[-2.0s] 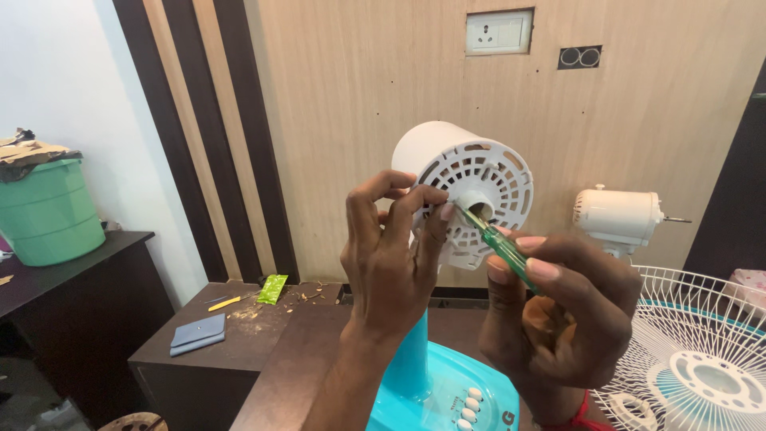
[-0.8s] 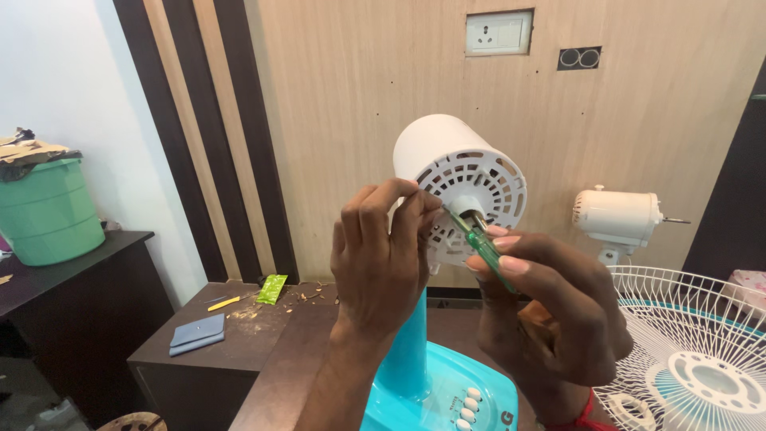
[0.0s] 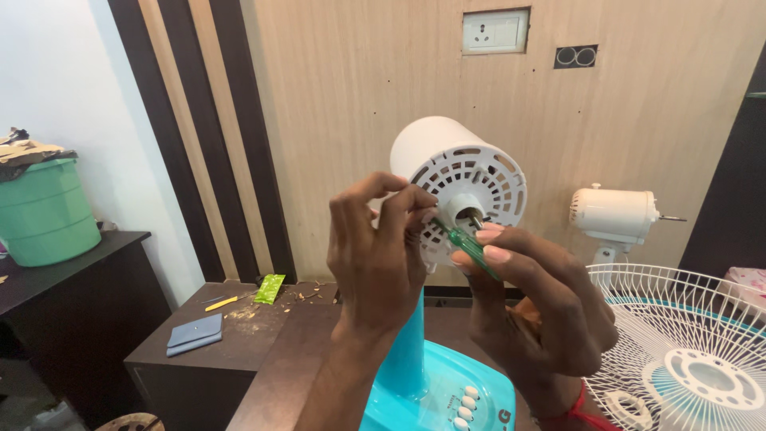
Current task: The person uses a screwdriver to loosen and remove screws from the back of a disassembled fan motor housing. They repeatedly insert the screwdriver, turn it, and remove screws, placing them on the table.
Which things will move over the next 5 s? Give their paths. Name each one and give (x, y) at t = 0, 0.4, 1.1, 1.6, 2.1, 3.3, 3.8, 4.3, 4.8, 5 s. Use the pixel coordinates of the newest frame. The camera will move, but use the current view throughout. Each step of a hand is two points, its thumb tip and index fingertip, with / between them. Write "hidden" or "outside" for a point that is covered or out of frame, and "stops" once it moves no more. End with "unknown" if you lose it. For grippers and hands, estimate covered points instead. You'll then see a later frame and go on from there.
green screwdriver: (466, 244) (497, 240) (628, 217) (585, 249) (619, 228) (582, 377) (542, 412) (545, 422) (588, 412) (613, 391)
small metal screw: (433, 214) (414, 190) (441, 199) (480, 219) (531, 228) hidden hidden hidden hidden hidden
left hand: (431, 203)/(424, 201) (412, 194)/(411, 187) (437, 200)/(431, 196) (479, 219)/(467, 215) (512, 249)/(503, 233) (495, 226)/(462, 163) stops
right hand: (458, 250)/(500, 249) (500, 237)/(554, 226) (549, 197)/(543, 185) (496, 231)/(483, 217) (541, 234)/(546, 228) (552, 389)/(546, 377) (553, 430)/(558, 426) outside/(553, 430) (573, 427)/(560, 403) (578, 408)/(572, 373)

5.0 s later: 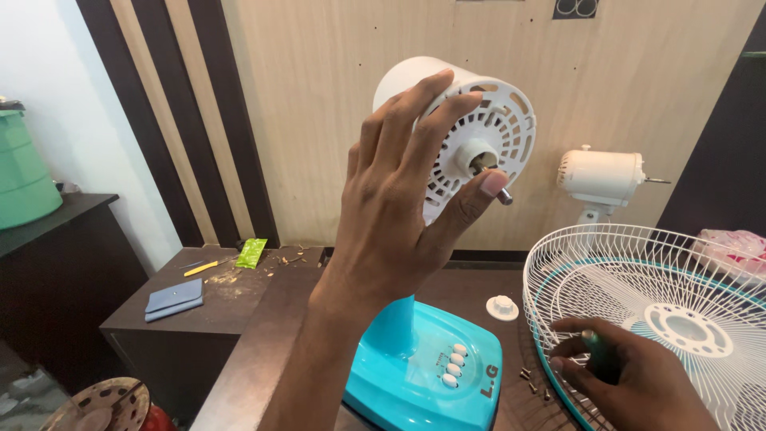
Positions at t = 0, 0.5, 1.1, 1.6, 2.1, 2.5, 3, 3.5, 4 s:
green screwdriver: (597, 351) (592, 301) (626, 154) (600, 146) (625, 128) (584, 126) (549, 187) (534, 265) (529, 282)
left hand: (501, 181)/(463, 108) (497, 186)/(455, 105) (489, 189)/(451, 95) (471, 197)/(444, 87) (486, 218)/(432, 90) (484, 250)/(412, 86) (478, 262)/(421, 81) (471, 250)/(368, 86) (477, 242)/(369, 98)
right hand: (563, 368)/(558, 335) (580, 300)/(572, 287) (587, 153)/(594, 130) (571, 122)/(565, 113) (627, 113)/(587, 117) (608, 144)/(603, 128) (561, 207)/(546, 191) (534, 272)/(534, 257) (530, 295)/(529, 274)

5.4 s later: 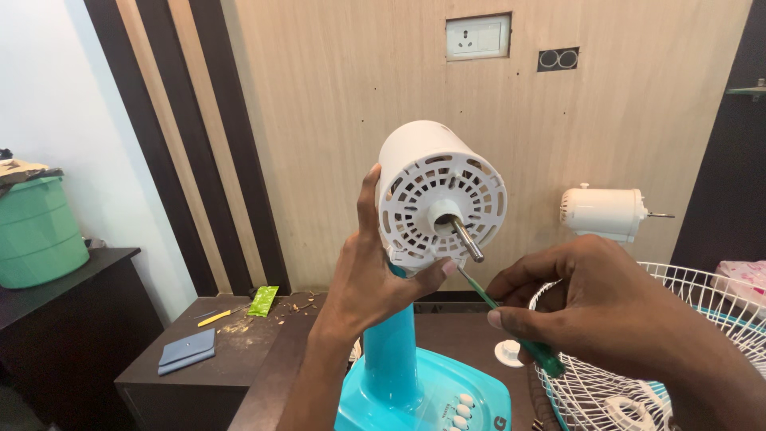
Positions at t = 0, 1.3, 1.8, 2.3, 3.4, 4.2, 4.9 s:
green screwdriver: (505, 315) (502, 240) hidden hidden hidden hidden hidden
left hand: (450, 268)/(369, 162) (449, 271)/(381, 172) (430, 272)/(384, 174) (430, 271)/(386, 176) (446, 272)/(395, 200) stops
right hand: (491, 321)/(502, 303) (498, 253)/(484, 237) (505, 251)/(476, 239) (463, 264)/(448, 247) (485, 266)/(471, 252) (483, 261)/(463, 248) (489, 251)/(478, 243)

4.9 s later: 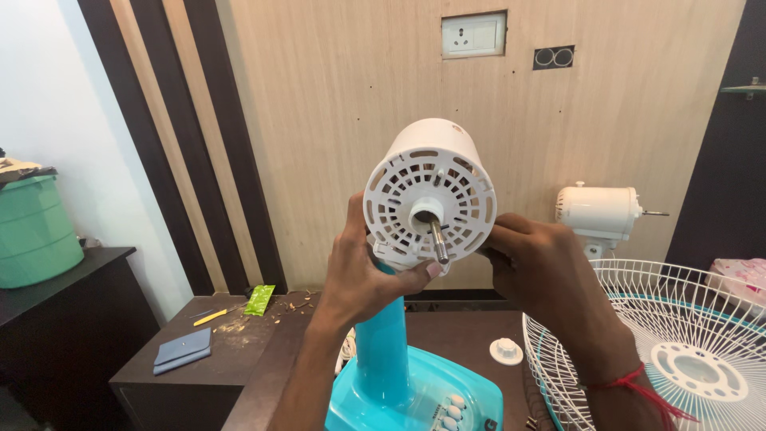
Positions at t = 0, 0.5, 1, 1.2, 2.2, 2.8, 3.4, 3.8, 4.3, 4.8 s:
green screwdriver: hidden (500, 227) (507, 213) (518, 197) (575, 150) (546, 172) (553, 175) (526, 179) (515, 178) (503, 175)
table fan with white motor housing and blue base: (430, 196) (434, 197) (429, 197) (431, 198) (433, 201) (431, 209) (423, 223) stops
left hand: (436, 269)/(391, 201) (440, 271)/(373, 169) (439, 271)/(373, 157) (443, 279)/(373, 152) (402, 149)/(404, 75) (449, 91)/(470, 140) (462, 211)/(466, 186) (469, 208)/(477, 182) (461, 216)/(456, 178) (464, 220)/(463, 187)
right hand: (485, 249)/(474, 242) (509, 224)/(510, 213) (500, 220)/(507, 202) (521, 203)/(520, 183) (591, 161)/(608, 141) (564, 172)/(589, 146) (569, 168)/(603, 157) (548, 169)/(551, 163) (525, 178)/(546, 163) (517, 167)/(512, 157)

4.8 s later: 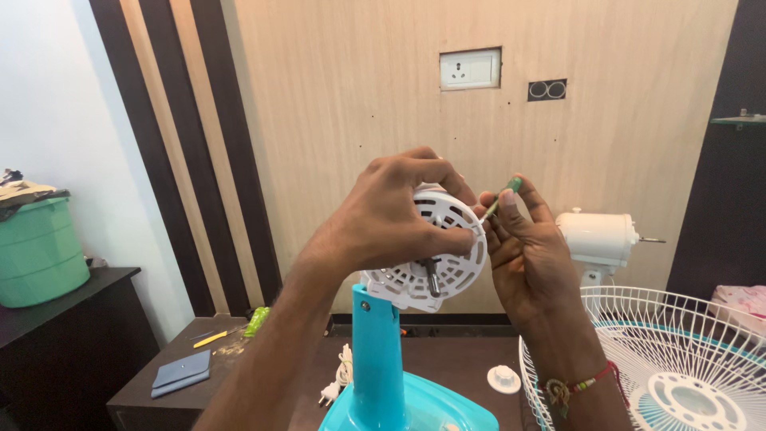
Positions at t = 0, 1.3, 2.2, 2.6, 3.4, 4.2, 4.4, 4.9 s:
green screwdriver: (502, 199) (485, 191) (488, 198) (498, 190) (476, 191) (514, 194) (531, 198) (511, 207)
left hand: (463, 244)/(462, 211) (462, 241)/(465, 207) (465, 241)/(466, 208) (462, 242)/(463, 210) (462, 241)/(462, 209) (466, 243)/(464, 209) (468, 241)/(469, 200) (455, 244)/(444, 187)
right hand: (514, 192)/(511, 181) (493, 188)/(480, 176) (494, 191)/(484, 182) (502, 184)/(501, 170) (483, 184)/(468, 176) (516, 190)/(533, 171) (528, 197)/(564, 182) (517, 200)/(514, 202)

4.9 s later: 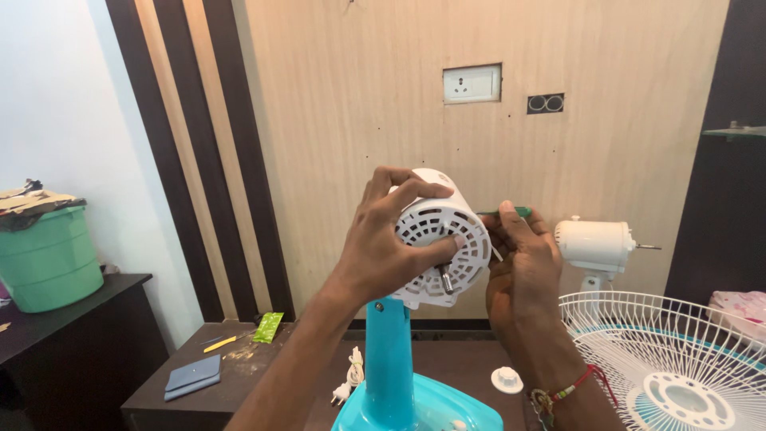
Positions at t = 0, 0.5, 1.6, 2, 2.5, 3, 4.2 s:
green screwdriver: (506, 212) (497, 162) (392, 154) (396, 153) (385, 156) (382, 175) (392, 180)
table fan with white motor housing and blue base: (437, 239) (435, 237) (434, 243) (435, 241) (434, 242) (423, 246) (423, 240)
left hand: (455, 247)/(444, 194) (457, 242)/(427, 197) (455, 242)/(404, 195) (415, 217)/(391, 176) (384, 158)/(399, 151) (367, 146)/(377, 159) (387, 153)/(399, 170)
right hand: (512, 206)/(509, 207) (497, 162)/(539, 130) (391, 158)/(385, 104) (391, 160)/(383, 108) (391, 163)/(396, 159) (414, 224)/(423, 194) (411, 243)/(429, 206)

